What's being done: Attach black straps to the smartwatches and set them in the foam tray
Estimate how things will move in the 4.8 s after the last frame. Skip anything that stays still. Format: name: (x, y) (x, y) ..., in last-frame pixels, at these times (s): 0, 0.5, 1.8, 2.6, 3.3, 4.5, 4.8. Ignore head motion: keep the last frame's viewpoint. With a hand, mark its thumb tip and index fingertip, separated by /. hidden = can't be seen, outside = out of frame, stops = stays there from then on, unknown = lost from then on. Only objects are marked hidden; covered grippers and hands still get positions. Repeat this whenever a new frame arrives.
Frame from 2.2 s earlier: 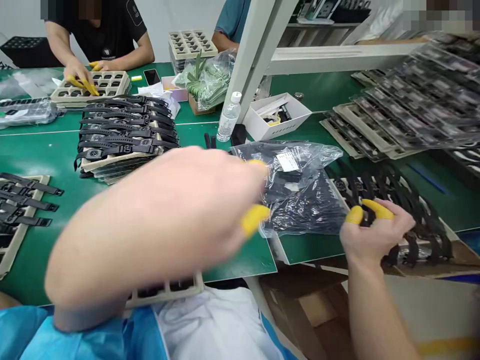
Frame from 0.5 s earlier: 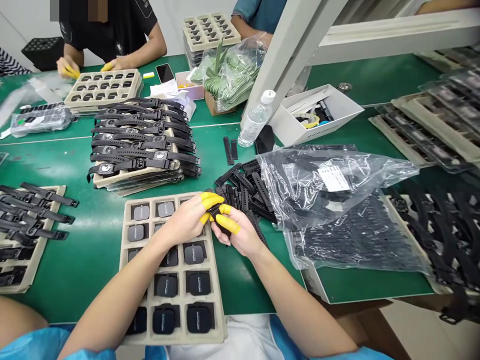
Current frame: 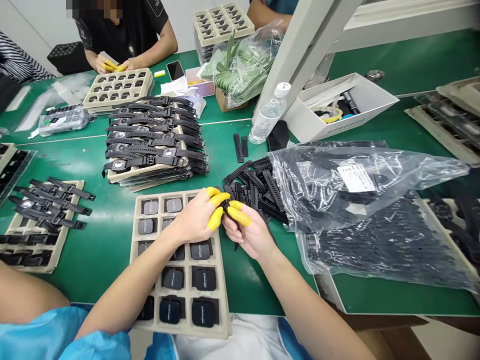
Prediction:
black square smartwatch: (223, 203) (217, 206) (227, 211) (223, 210) (202, 196) (197, 201) (197, 201)
black square smartwatch: (173, 205) (173, 205) (173, 205) (173, 205) hidden (182, 196) (203, 194)
pair of black watch straps: (235, 225) (231, 229) (226, 231) (231, 234) (217, 209) (209, 220) (209, 220)
pair of black watch straps: hidden hidden hidden hidden hidden (238, 175) (239, 225)
left hand: (220, 211)/(230, 198) (221, 212)/(227, 201) (219, 212)/(235, 200) (224, 218)/(232, 198) (187, 195)/(191, 186) (179, 202)/(180, 201) (204, 201)/(205, 192)
right hand: (230, 208)/(232, 214) (231, 209)/(228, 214) (228, 215)/(232, 226) (227, 214)/(228, 217) (225, 206)/(220, 202) (236, 174)/(232, 169) (238, 199)/(235, 208)

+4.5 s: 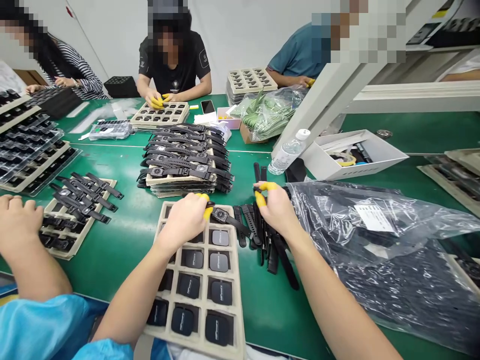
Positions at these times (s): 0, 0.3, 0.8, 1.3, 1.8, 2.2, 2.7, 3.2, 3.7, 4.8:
black square smartwatch: (208, 205) (228, 206) (247, 223) (248, 222) (247, 226) (244, 222) (200, 189) (245, 227) (245, 228) (246, 231)
pair of black watch straps: (261, 195) (266, 237) (254, 241) (257, 240) (258, 247) (258, 246) (234, 223) (248, 243) (247, 246) (253, 245)
left hand: (206, 209)/(206, 209) (231, 212)/(232, 204) (240, 224)/(260, 217) (238, 224)/(257, 216) (241, 234)/(245, 224) (248, 228)/(249, 217) (213, 187)/(206, 188) (239, 227)/(256, 218) (239, 230)/(256, 222) (244, 237)/(250, 228)
right hand: (260, 194)/(255, 189) (268, 212)/(261, 222) (249, 230)/(243, 235) (258, 225)/(253, 234) (253, 226)/(254, 240) (257, 226)/(250, 235) (246, 232)/(243, 245) (248, 230)/(245, 239) (250, 230)/(246, 238) (251, 228)/(252, 242)

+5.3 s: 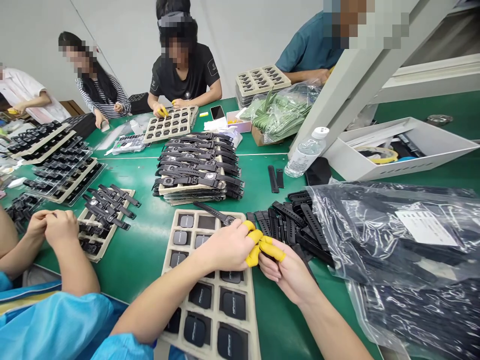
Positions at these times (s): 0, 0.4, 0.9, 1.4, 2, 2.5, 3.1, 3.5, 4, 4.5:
black square smartwatch: (259, 243) (257, 243) (261, 239) (229, 221) (210, 217) stops
black square smartwatch: (187, 220) (187, 220) (187, 220) hidden hidden (184, 211) (183, 214) (199, 212) (253, 245) (255, 242)
pair of black watch straps: (267, 258) (266, 259) (274, 258) (256, 231) (231, 229) (230, 229) (230, 229) (230, 229) hidden hidden
pair of black watch straps: hidden hidden hidden hidden hidden (301, 222) (294, 233) (277, 253) (267, 266) (269, 261)
left hand: (252, 251)/(255, 240) (252, 253)/(253, 242) (261, 249)/(270, 229) (205, 214)/(209, 218) (200, 210)/(199, 211) (185, 221)/(184, 220) (184, 222)/(183, 222) (203, 220)/(201, 215) (241, 245)/(265, 235) (245, 244)/(263, 231)
right hand: (261, 241)/(263, 253) (261, 241)/(263, 254) (270, 241)/(266, 249) (265, 235)/(259, 231) (273, 220)/(274, 217) (283, 221)/(283, 213) (288, 233)/(297, 215) (280, 242)/(262, 244) (258, 255)/(253, 260) (262, 246)/(258, 253)

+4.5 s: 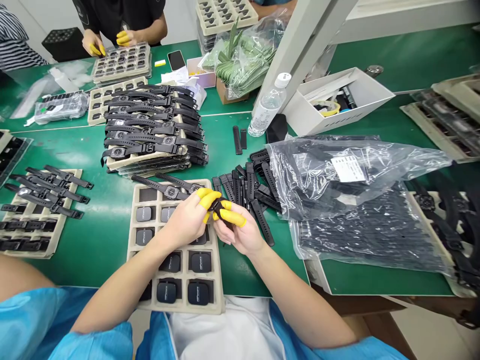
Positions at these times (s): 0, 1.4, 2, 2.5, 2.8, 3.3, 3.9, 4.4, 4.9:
black square smartwatch: (216, 206) (165, 177) (217, 209) (218, 207) (217, 209) (216, 204) (145, 200) (148, 194) (147, 194)
pair of black watch straps: (227, 222) (200, 204) (225, 225) (223, 224) (223, 223) (226, 211) (166, 200) stops
left hand: (207, 210)/(223, 195) (177, 177)/(174, 176) (207, 211)/(229, 197) (212, 214)/(230, 196) (214, 217)/(228, 198) (199, 211)/(217, 191) (130, 200)/(135, 202) (132, 186)/(133, 186) (193, 219)/(190, 219)
right hand: (221, 209)/(218, 216) (213, 211)/(210, 219) (217, 215)/(216, 219) (220, 210)/(218, 213) (218, 210)/(218, 214) (216, 213)/(216, 211) (239, 184)/(242, 180) (243, 185)/(244, 180) (249, 184)/(249, 176)

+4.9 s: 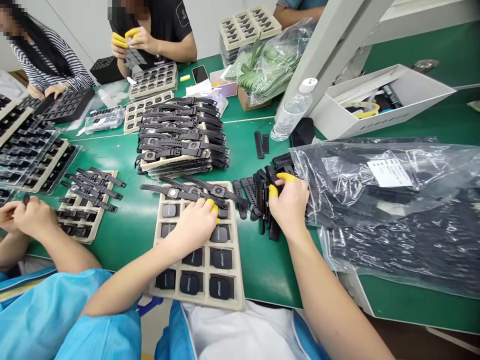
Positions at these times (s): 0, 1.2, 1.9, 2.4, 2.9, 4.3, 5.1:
black square smartwatch: (220, 212) (234, 205) (234, 205) (237, 205) (234, 205) (234, 205) (304, 202)
pair of black watch straps: (275, 183) (245, 222) (250, 221) (251, 223) (249, 223) (254, 214) (283, 211)
left hand: (215, 218)/(212, 218) (226, 207)/(247, 194) (229, 207)/(248, 195) (232, 211)/(244, 199) (232, 211)/(242, 199) (239, 211)/(241, 204) (254, 252)/(275, 237)
right hand: (272, 187)/(273, 179) (239, 214)/(234, 214) (242, 208)/(240, 216) (240, 207)/(241, 216) (240, 205)/(240, 217) (247, 199)/(246, 208) (304, 196)/(291, 205)

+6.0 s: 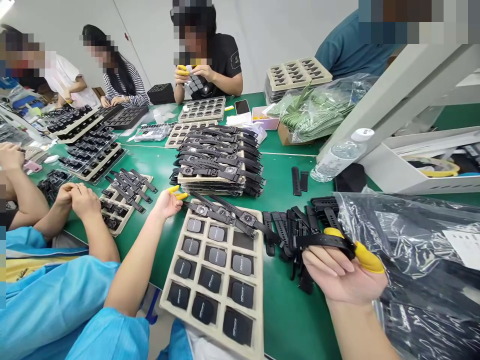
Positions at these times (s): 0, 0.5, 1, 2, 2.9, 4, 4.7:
black square smartwatch: (348, 246) (339, 244) (332, 245) (331, 243) (332, 251) (276, 230) (274, 232)
pair of black watch straps: (319, 241) (316, 238) (310, 237) (310, 236) (298, 239) (264, 262) (271, 259)
left hand: (180, 189)/(186, 190) (182, 184)/(187, 186) (182, 186)/(188, 188) (181, 197)/(183, 195) (270, 244)/(278, 224) (262, 235)/(265, 219) (257, 238)/(279, 229)
right hand: (350, 245)/(344, 255) (342, 240)/(339, 249) (332, 238)/(331, 248) (332, 237)/(333, 251) (337, 246)/(325, 256) (282, 239)/(278, 247) (278, 240)/(275, 250)

